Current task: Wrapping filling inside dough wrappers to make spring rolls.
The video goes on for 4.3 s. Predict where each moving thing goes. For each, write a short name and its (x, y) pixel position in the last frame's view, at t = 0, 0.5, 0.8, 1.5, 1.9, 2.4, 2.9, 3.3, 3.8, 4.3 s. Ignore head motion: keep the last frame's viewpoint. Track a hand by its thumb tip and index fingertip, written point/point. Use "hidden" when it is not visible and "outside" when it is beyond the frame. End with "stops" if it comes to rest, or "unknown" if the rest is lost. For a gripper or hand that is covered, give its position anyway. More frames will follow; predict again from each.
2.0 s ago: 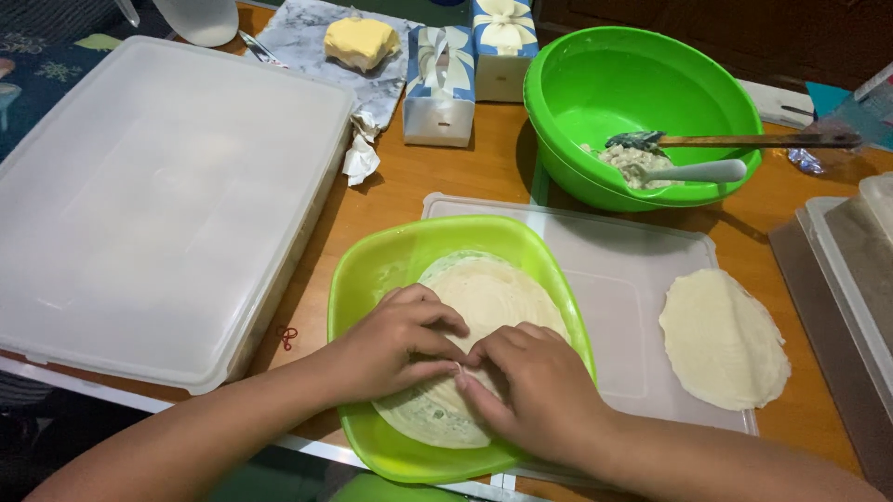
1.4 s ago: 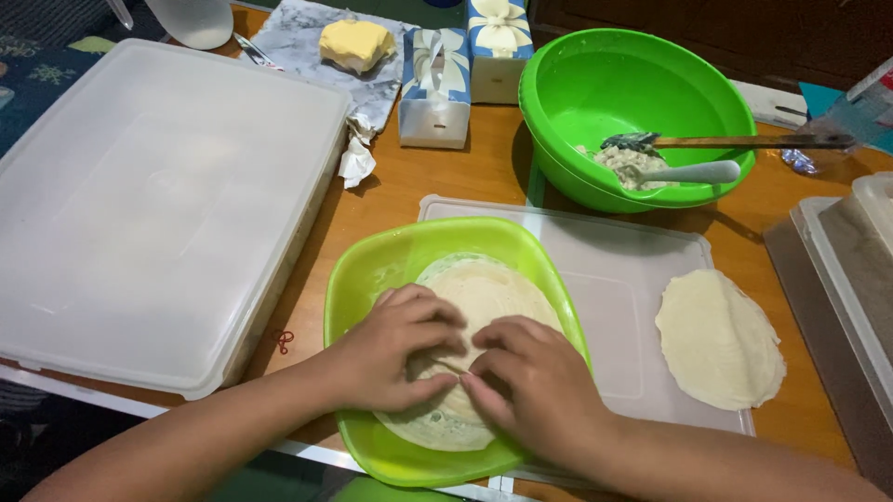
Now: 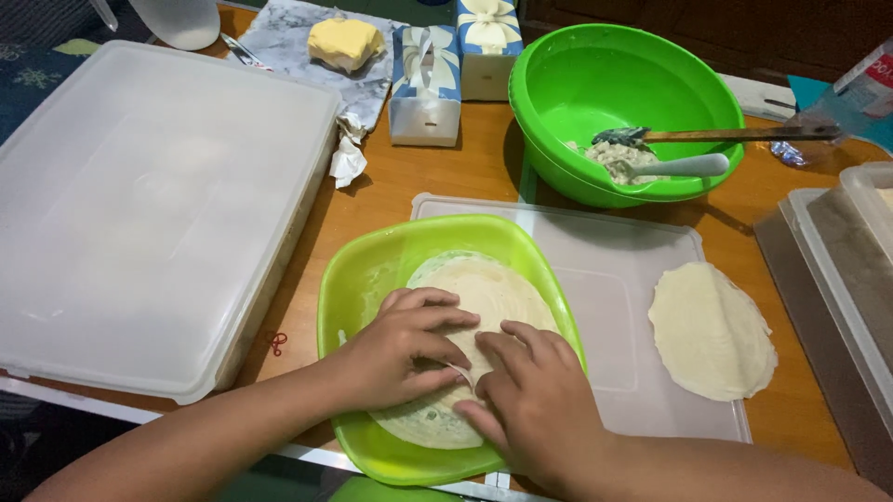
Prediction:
left hand: (455, 382)/(460, 367) (455, 389)/(461, 370) (469, 397)/(482, 371) (471, 390)/(477, 374) (479, 391)/(489, 368) (480, 373)/(479, 351) (452, 387)/(446, 357) (458, 363)/(456, 339) (461, 344)/(457, 327) (458, 305)/(461, 281)
right hand: (465, 409)/(488, 387) (481, 400)/(490, 392) (489, 389)/(497, 374) (493, 398)/(499, 381) (499, 388)/(509, 370) (491, 389)/(492, 328) (496, 376)/(497, 355) (496, 374)/(507, 353) (502, 352)/(504, 319) (507, 322)/(497, 297)

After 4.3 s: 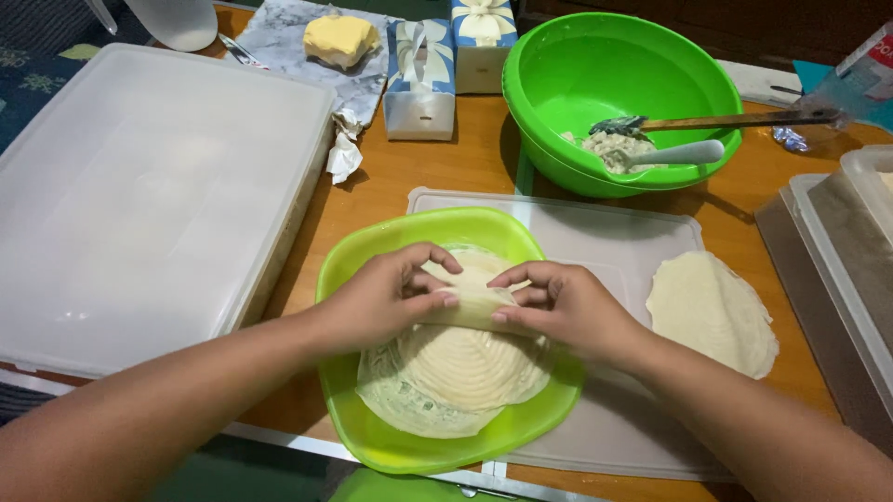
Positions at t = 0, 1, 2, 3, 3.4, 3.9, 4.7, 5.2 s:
lime green plastic tray: (449, 340) (449, 340) (449, 340) (449, 340) (449, 340) (449, 340) (439, 333) (286, 216)
thin round dough wrapper: (473, 303) (479, 284) (500, 240) (620, 226) (667, 293) (624, 284) (608, 283) (608, 283)
left hand: (452, 301)/(455, 277) (443, 275)/(466, 264) (461, 206)/(489, 198) (577, 183)/(626, 177) (634, 241)/(668, 229) (590, 227)/(619, 222) (331, 242)/(328, 226) (120, 148)/(124, 118)
right hand: (501, 317)/(493, 292) (513, 273)/(496, 263) (534, 210)/(518, 202) (681, 209)/(662, 193) (716, 267)/(697, 243) (656, 240)/(641, 226) (560, 358)/(544, 349) (412, 221)/(391, 212)

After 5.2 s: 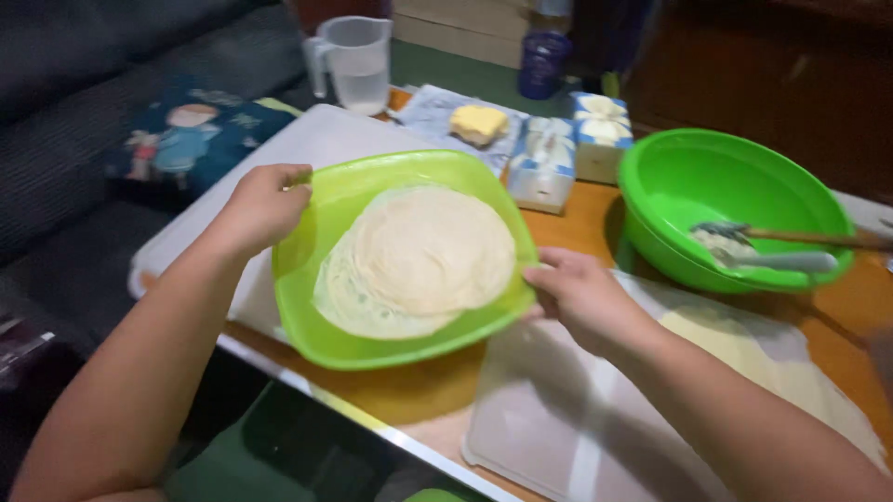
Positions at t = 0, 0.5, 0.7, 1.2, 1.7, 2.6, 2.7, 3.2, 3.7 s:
lime green plastic tray: (402, 258) (319, 257) (302, 262) (283, 258) stops
thin round dough wrapper: (719, 349) (719, 349) (719, 349) (719, 349) (701, 350) (699, 347) (702, 349) stops
left hand: (309, 192)/(312, 171) (218, 211)/(215, 200) (223, 229)/(207, 204) (579, 385)/(589, 360) (643, 311)/(632, 298) (679, 293)/(670, 288) (683, 297)/(664, 292) (677, 295)/(674, 291) (691, 302)/(687, 292)
right hand: (526, 269)/(504, 261) (426, 232)/(420, 235) (481, 247)/(476, 243) (738, 329)/(737, 318) (732, 321)/(739, 316) (729, 312)/(737, 312) (730, 310)/(737, 311) (727, 318)/(743, 307) (729, 315)/(730, 296)

